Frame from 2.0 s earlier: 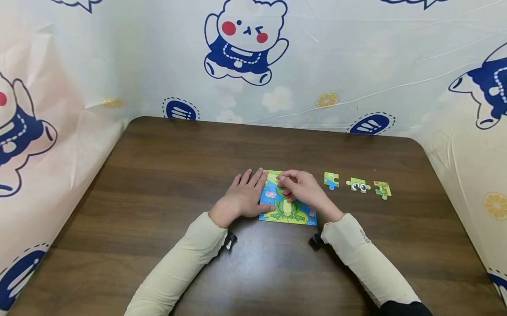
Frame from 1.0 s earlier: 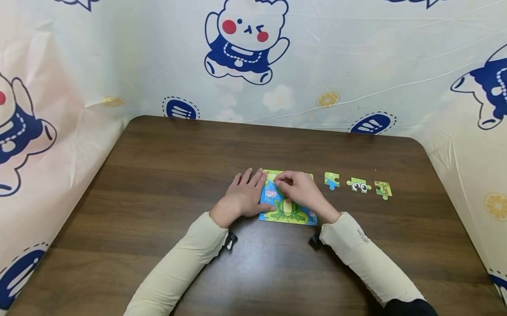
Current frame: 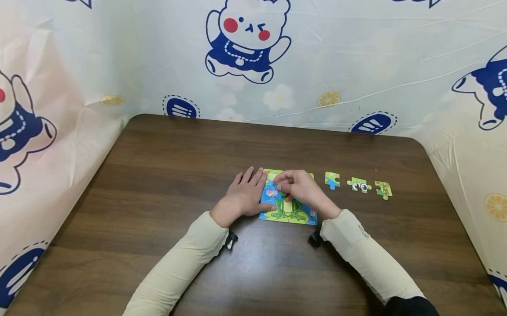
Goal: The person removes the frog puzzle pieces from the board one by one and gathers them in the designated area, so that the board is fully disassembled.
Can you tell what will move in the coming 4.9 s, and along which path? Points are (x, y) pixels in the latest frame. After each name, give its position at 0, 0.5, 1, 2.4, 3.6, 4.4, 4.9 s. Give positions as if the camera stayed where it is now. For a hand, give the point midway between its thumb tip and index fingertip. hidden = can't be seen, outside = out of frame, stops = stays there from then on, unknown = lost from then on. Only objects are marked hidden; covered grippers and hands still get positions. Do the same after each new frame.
blue puzzle piece with pink lotus: (273, 190) (280, 183) (287, 169) (344, 178) (345, 193) (340, 201) (339, 203)
right hand: (269, 184) (275, 174) (284, 160) (342, 168) (341, 184) (339, 191) (345, 191)

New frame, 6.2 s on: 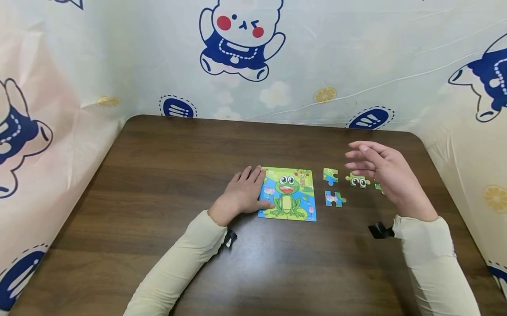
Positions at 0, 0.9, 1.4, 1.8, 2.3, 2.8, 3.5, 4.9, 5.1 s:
right hand: (346, 147) (293, 150) (293, 164) (286, 177) (283, 179) stops

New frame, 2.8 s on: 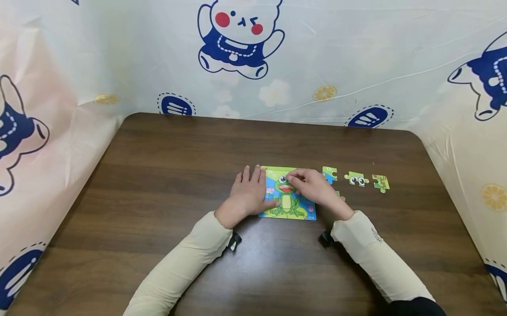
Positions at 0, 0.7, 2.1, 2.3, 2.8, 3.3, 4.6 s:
puzzle piece with frog mouth: (286, 190) (285, 190) (286, 188) (286, 188) (289, 186) (299, 174) (365, 168)
right hand: (280, 178) (279, 177) (279, 180) (280, 180) (281, 175) (292, 163) (363, 159)

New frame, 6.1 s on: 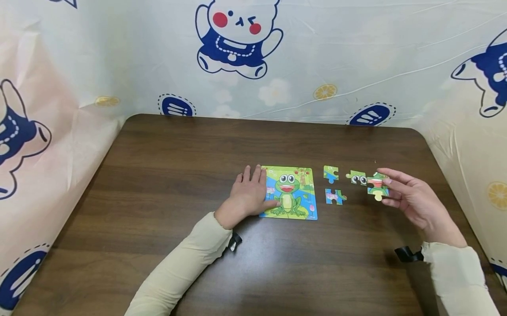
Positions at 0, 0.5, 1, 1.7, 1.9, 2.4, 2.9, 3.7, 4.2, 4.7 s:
puzzle piece with frog mouth: (378, 186) (368, 194) (364, 199) (356, 201) stops
right hand: (374, 177) (363, 183) (360, 188) (364, 190) (366, 189) (395, 164) (374, 144) (329, 137) (319, 150) (305, 173)

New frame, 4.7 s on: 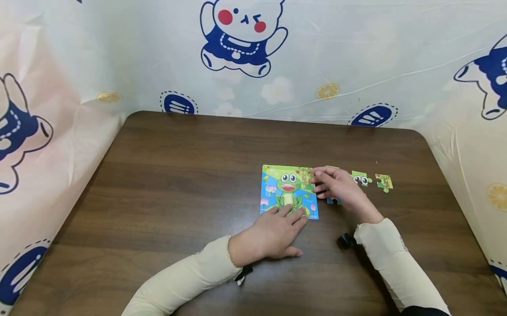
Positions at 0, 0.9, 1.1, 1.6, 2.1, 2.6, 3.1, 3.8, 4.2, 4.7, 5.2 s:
blue and green pond puzzle piece: (307, 190) (307, 190) (307, 189) (307, 187) (307, 180) (316, 165) (330, 164) (377, 158) (407, 160) (418, 162) (419, 165)
right hand: (307, 172) (300, 177) (301, 176) (298, 182) (300, 174) (310, 157) (324, 154) (375, 147) (407, 149) (419, 151) (420, 155)

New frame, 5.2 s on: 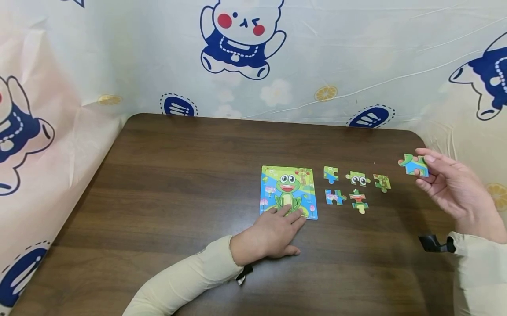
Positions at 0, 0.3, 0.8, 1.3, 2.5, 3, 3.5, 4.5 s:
blue and green pond puzzle piece: (415, 165) (405, 177) (394, 199) (390, 203) (385, 207) stops
right hand: (416, 155) (406, 169) (390, 190) (386, 195) (387, 189) (343, 173) (311, 168) (270, 189)

